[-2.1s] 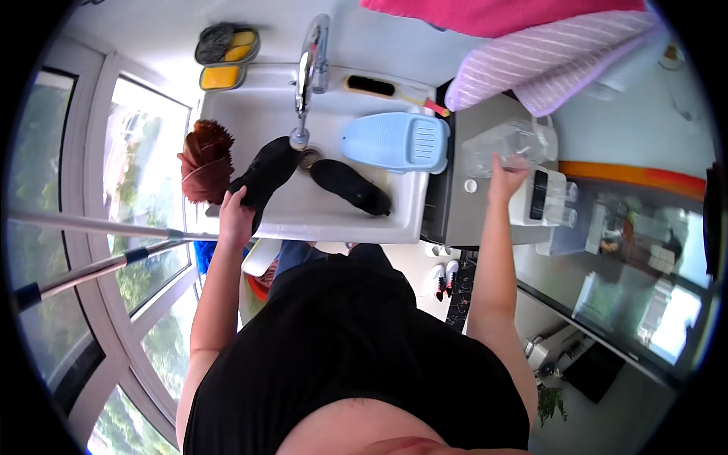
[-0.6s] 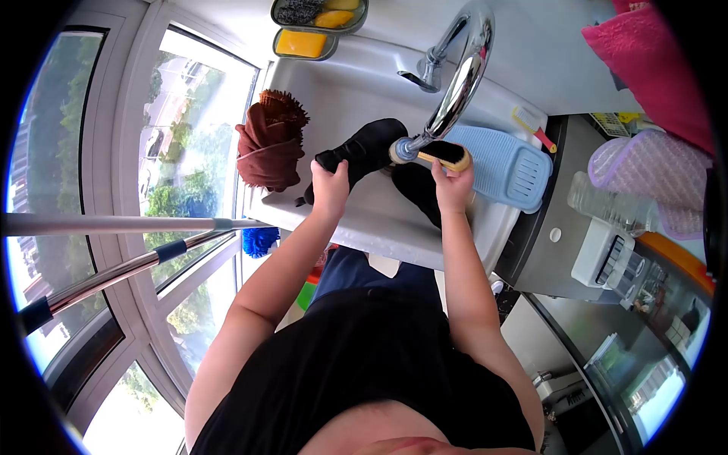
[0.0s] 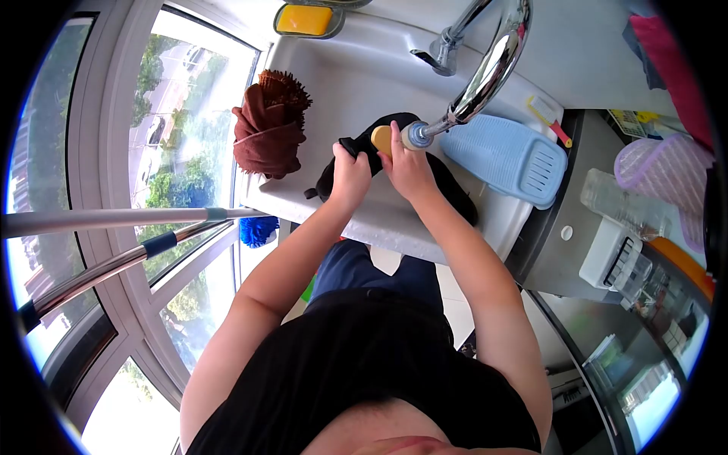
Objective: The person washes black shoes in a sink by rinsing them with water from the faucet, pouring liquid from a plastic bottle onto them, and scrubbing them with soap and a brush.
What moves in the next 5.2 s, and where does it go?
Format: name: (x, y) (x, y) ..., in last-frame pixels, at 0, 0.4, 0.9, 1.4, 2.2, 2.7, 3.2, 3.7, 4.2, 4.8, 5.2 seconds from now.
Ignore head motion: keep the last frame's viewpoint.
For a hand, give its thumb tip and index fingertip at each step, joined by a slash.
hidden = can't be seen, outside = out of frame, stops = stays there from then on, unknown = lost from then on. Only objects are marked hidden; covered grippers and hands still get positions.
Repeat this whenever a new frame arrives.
black shoe: (362, 150) (362, 154) (362, 152) (362, 155) (359, 158) (360, 149) (375, 148) (348, 143) (349, 150) (354, 153) (355, 151)
wooden scrub brush: (387, 140) (392, 133) (390, 131) (410, 118) (412, 113) (379, 138) (380, 132) (397, 116) (398, 120) (419, 114) (397, 126)
left hand: (360, 151)/(352, 145) (362, 152)/(355, 144) (361, 153)/(352, 143) (366, 159)/(357, 147) (367, 170)/(358, 157) (351, 147)/(348, 133) (355, 148)/(361, 142) (360, 168)/(359, 153) (356, 187)/(365, 177) (358, 172)/(358, 148) (356, 162)/(351, 135)
right hand: (394, 139)/(409, 112) (399, 134)/(414, 112) (392, 138)/(402, 114) (406, 125)/(419, 102) (405, 122)/(420, 100) (394, 135)/(412, 109) (386, 140)/(401, 112) (392, 130)/(405, 103) (400, 126)/(409, 107) (397, 128)/(416, 105) (397, 135)/(413, 114)

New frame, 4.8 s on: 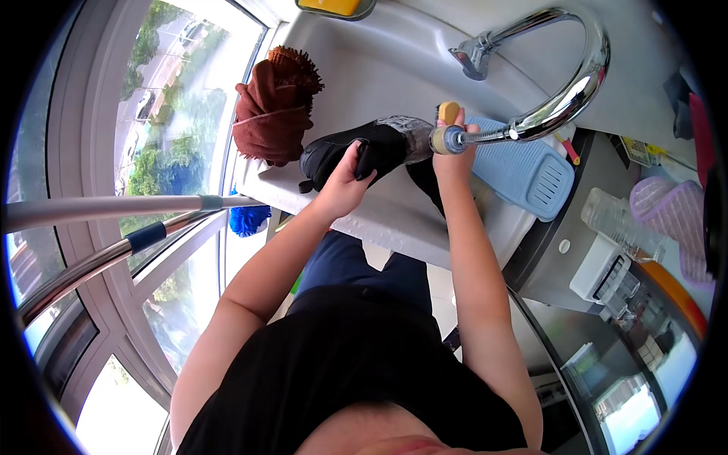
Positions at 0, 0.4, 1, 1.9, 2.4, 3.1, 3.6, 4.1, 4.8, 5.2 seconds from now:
black shoe: (371, 148) (374, 146) (382, 135) (403, 156) (423, 158) (440, 150) (436, 145) (431, 148) (397, 142) (397, 137)
wooden scrub brush: (449, 116) (424, 125) (414, 139) (453, 133) (437, 133) (427, 148) (416, 146) (415, 139) (414, 149) (423, 153)
left hand: (374, 168)/(376, 143) (373, 158)/(370, 128) (359, 140)/(361, 122) (389, 165)/(396, 130) (384, 147)/(416, 127) (388, 151)/(421, 132) (377, 147)/(411, 130) (373, 151)/(408, 134) (319, 123)/(375, 114) (318, 125)/(369, 119)
right hand: (418, 126)/(440, 104) (418, 134)/(437, 114) (408, 150)/(426, 121) (434, 144)/(456, 126) (420, 145)/(437, 124) (420, 154)/(436, 135) (418, 154)/(439, 131) (415, 151)/(431, 129) (408, 158)/(442, 135) (407, 164)/(438, 141)

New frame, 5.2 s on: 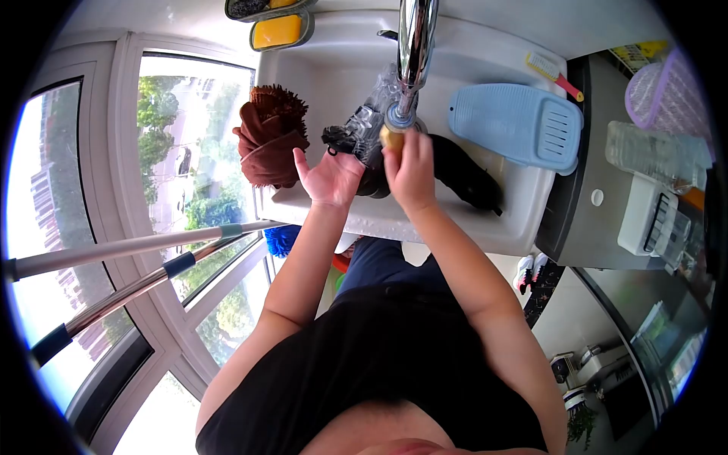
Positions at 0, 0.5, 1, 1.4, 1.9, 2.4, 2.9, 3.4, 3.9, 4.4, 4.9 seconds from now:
black shoe: (369, 132) (380, 143) (343, 151) (330, 149) (324, 153) (327, 153) (335, 145) (339, 144) (339, 135) (350, 152) (359, 156)
wooden scrub brush: (392, 139) (360, 139) (361, 146) (365, 115) (355, 136) (349, 137) (373, 113) (383, 107) (352, 141) (409, 132) (437, 127)
left hand: (295, 144)/(335, 124) (345, 148)/(361, 142) (374, 184)/(366, 184) (361, 184)/(351, 182) (346, 159)/(348, 173) (318, 138)/(337, 146) (317, 142)/(342, 136) (316, 143)/(344, 143) (315, 143)/(346, 134) (309, 146)/(347, 134) unknown
right hand: (381, 154)/(403, 122) (364, 150)/(374, 122) (370, 147)/(372, 122) (360, 129)/(360, 106) (355, 143)/(359, 120) (354, 142)/(359, 118) (364, 124)/(372, 102) (364, 123)/(371, 95) (362, 143)/(366, 108) (396, 139)/(410, 108) (430, 135)/(452, 105)

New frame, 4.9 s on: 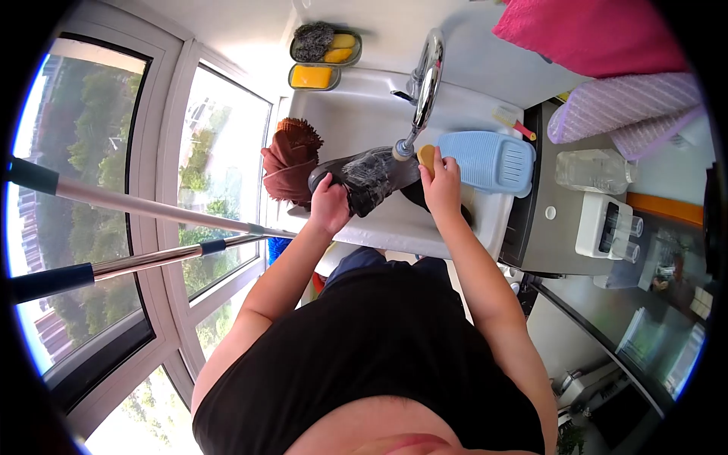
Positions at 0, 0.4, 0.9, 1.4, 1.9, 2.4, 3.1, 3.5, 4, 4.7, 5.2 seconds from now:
black shoe: (371, 177) (377, 179) (361, 183) (356, 183) (361, 183) (365, 178) (351, 186) (341, 188) (338, 183) (345, 169) (338, 177)
wooden scrub brush: (428, 158) (426, 161) (372, 176) (399, 166) (383, 173) (362, 184) (372, 159) (346, 181) (349, 176) (332, 191) (334, 181)
right hand: (422, 163)/(438, 143) (407, 175)/(418, 153) (372, 187)/(377, 159) (383, 177)/(396, 156) (387, 180)/(401, 157) (366, 190)/(375, 163) (365, 176)/(373, 145) (350, 192)/(350, 161) (352, 188)/(354, 158) (343, 197)/(334, 167) (344, 193)/(338, 160)

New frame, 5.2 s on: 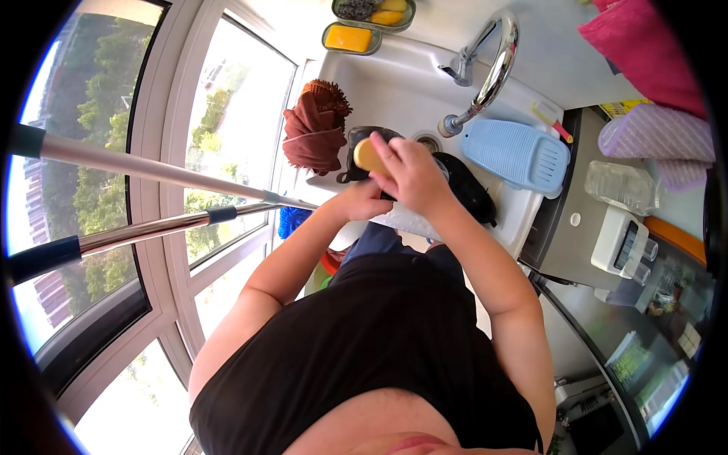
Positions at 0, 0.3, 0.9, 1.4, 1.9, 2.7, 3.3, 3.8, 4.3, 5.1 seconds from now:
black shoe: (369, 150) (372, 151) (373, 150) (380, 149) (375, 153) (388, 141) (387, 151) (387, 157) (388, 167) (389, 165)
wooden scrub brush: (371, 155) (394, 136) (403, 145) (400, 138) (390, 137) (375, 145) (409, 123) (418, 139) (420, 149) (415, 154)
left hand: (387, 206)/(389, 197) (386, 197)/(386, 182) (326, 130)/(387, 137) (322, 120)/(395, 143) (352, 136)/(392, 145) (356, 136)/(383, 132) (361, 139)/(390, 137) (379, 171)/(394, 158) (405, 185)/(402, 175) (367, 135)/(394, 153)
right hand: (379, 169)/(378, 131) (382, 169)/(384, 132) (399, 160)/(412, 125) (400, 154)/(411, 115) (397, 148)/(407, 112) (382, 156)/(388, 116) (394, 147)/(405, 109) (408, 160)/(418, 122) (415, 170)/(417, 138) (409, 172)/(418, 138)

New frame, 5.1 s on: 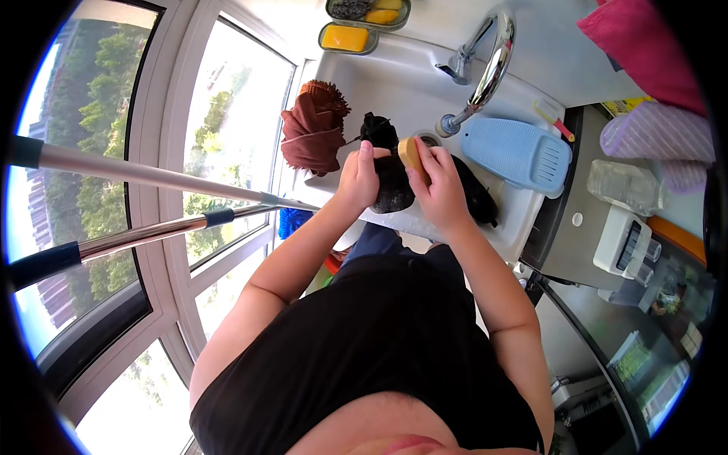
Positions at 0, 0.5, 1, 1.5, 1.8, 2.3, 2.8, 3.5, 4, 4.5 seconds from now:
black shoe: (386, 166) (394, 171) (392, 165) (391, 173) (390, 180) (389, 185) (394, 190) (390, 172) (370, 167) (377, 173)
wooden scrub brush: (411, 155) (420, 162) (423, 163) (424, 161) (426, 156) (417, 166) (415, 174) (394, 195) (400, 175) (401, 177)
left hand: (362, 136)/(391, 154) (369, 141)/(396, 158) (356, 139)/(389, 159) (356, 154)/(374, 171) (359, 176)/(368, 181) (362, 185)/(370, 187) (375, 196)/(377, 194) (348, 181)/(366, 182) (317, 143)/(336, 154) (346, 141)/(381, 151)
right hand: (405, 174)/(414, 139) (411, 181)/(423, 147) (411, 186)/(425, 149) (415, 183)/(425, 148) (411, 175)/(421, 142) (410, 182)/(419, 150) (416, 183)/(425, 150) (392, 206)/(405, 166) (399, 187)/(410, 151) (399, 188)/(406, 151)

